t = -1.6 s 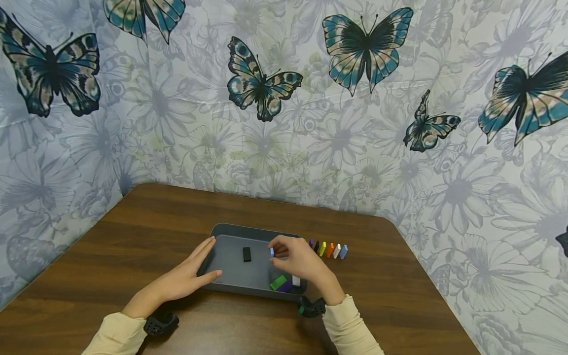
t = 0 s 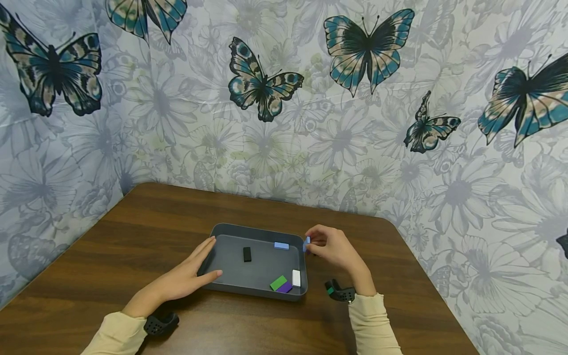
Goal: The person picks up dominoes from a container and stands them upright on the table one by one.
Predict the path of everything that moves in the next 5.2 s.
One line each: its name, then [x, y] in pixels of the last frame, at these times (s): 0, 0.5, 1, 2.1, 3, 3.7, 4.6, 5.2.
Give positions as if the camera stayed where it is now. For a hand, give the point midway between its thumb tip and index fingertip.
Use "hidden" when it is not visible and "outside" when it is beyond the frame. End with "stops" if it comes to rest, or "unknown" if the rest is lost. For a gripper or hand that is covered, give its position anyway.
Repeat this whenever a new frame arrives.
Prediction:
light blue domino: [307, 243] [313, 246] [314, 252] [311, 256] stops
right hand: [305, 245] [313, 247] [315, 253] [311, 257] [314, 250] [306, 246] [288, 260] [280, 273]

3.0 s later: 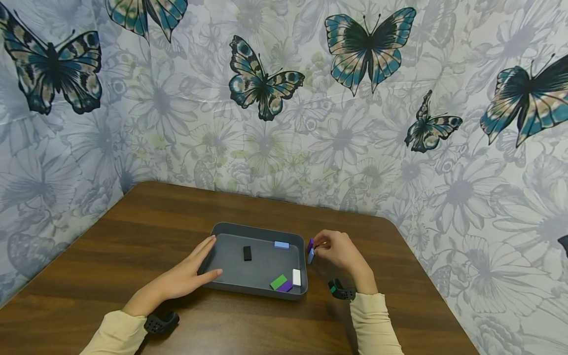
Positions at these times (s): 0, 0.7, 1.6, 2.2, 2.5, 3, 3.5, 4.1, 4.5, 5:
green domino: [279, 282] [279, 282] [279, 282] [279, 282] [279, 282] [275, 283] [275, 282] [271, 280] stops
right hand: [314, 250] [306, 246] [289, 260] [280, 272] [277, 278] [275, 280] [273, 281] [269, 282] [267, 282] [262, 284]

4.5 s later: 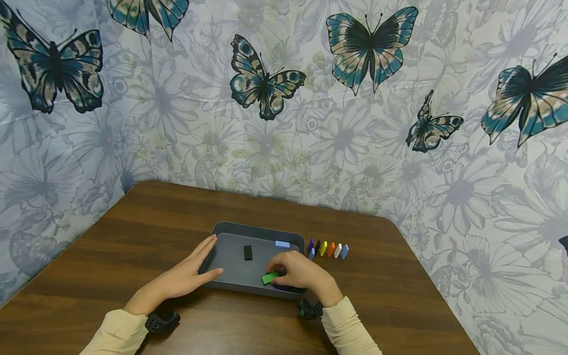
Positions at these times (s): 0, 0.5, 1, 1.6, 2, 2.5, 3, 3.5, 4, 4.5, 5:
green domino: [270, 277] [268, 278] [267, 276] [267, 274] [271, 270] [276, 263] [284, 256] [293, 249] [305, 246] [314, 245] [322, 246]
right hand: [267, 281] [263, 283] [263, 281] [264, 277] [268, 273] [274, 268] [282, 261] [291, 255] [303, 249] [314, 246] [322, 246]

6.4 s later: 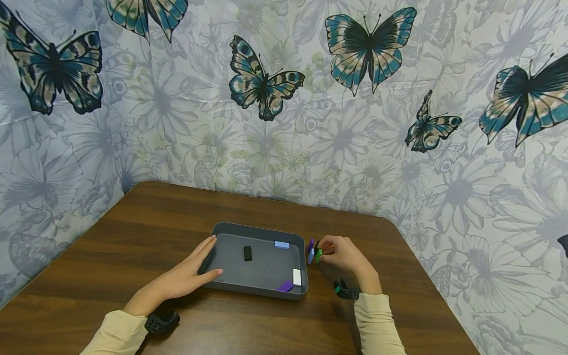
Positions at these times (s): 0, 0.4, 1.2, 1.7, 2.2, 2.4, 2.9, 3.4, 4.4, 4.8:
right hand: [321, 256] [319, 259] [322, 256] [319, 249] [311, 247] [306, 248] [293, 261] [285, 273] [276, 290] [273, 288]

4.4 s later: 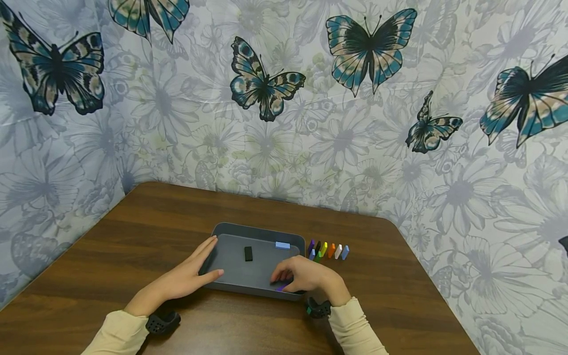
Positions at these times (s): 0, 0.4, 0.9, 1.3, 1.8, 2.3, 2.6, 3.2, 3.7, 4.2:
purple domino: [281, 287] [279, 284] [279, 284] [278, 284] [278, 281] [282, 277] [283, 273] [289, 267] [296, 260] [304, 256]
right hand: [276, 291] [274, 289] [273, 289] [273, 288] [274, 285] [278, 280] [280, 276] [287, 271] [294, 263] [304, 256]

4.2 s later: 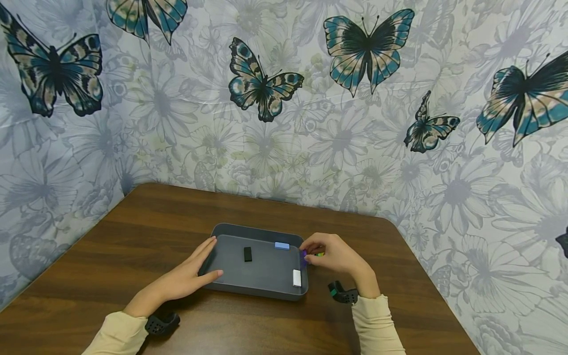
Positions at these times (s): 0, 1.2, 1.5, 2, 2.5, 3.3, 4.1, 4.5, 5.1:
purple domino: [304, 255] [327, 251] [327, 253] [326, 257] stops
right hand: [303, 256] [327, 250] [329, 252] [328, 256] [326, 259] [325, 260] [328, 257] [327, 254] [323, 249]

